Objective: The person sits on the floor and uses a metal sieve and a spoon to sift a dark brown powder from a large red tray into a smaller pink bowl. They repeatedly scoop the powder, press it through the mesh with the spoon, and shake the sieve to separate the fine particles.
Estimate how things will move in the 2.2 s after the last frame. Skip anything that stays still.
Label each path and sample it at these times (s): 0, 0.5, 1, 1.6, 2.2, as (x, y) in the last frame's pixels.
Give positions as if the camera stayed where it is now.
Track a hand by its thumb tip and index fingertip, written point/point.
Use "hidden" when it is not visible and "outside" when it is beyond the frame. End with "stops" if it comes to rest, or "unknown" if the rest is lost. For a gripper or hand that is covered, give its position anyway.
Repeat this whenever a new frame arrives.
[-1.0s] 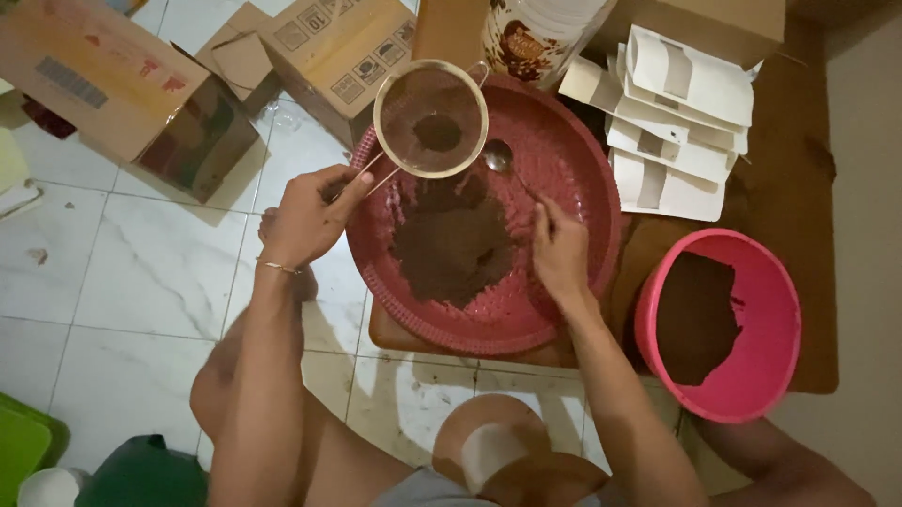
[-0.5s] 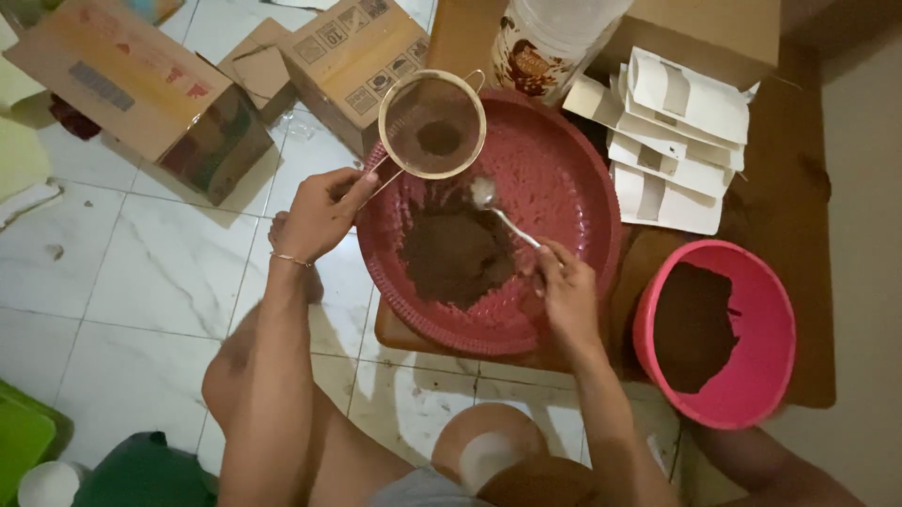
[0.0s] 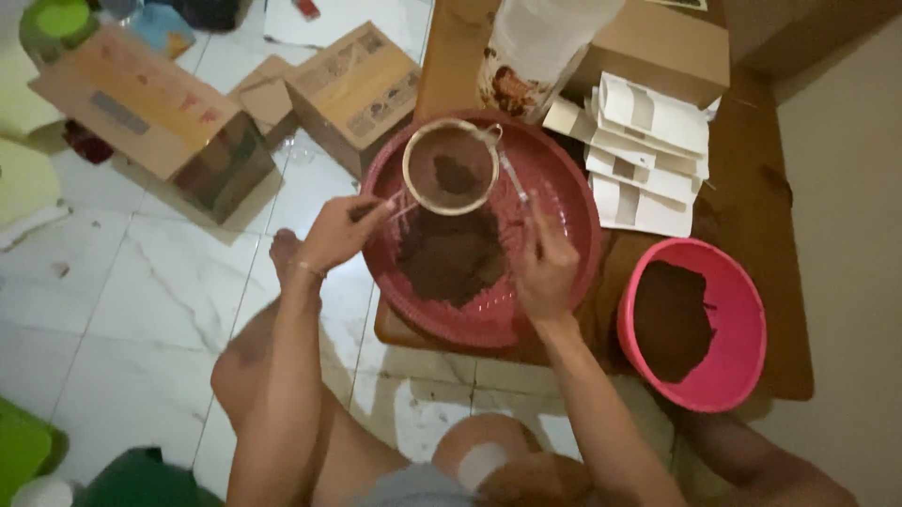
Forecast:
metal mesh sieve: (451, 168) (453, 146) (490, 168) (676, 275) (693, 293)
metal spoon: (513, 177) (523, 264) (514, 264) stops
left hand: (389, 204)/(390, 210) (394, 196)/(399, 202) (444, 247)/(432, 234) (619, 341)/(612, 318) (636, 349)/(618, 324)
right hand: (529, 218)/(528, 188) (536, 298)/(545, 283) (681, 445)/(665, 416) (762, 270)/(756, 246) (738, 266)/(723, 274)

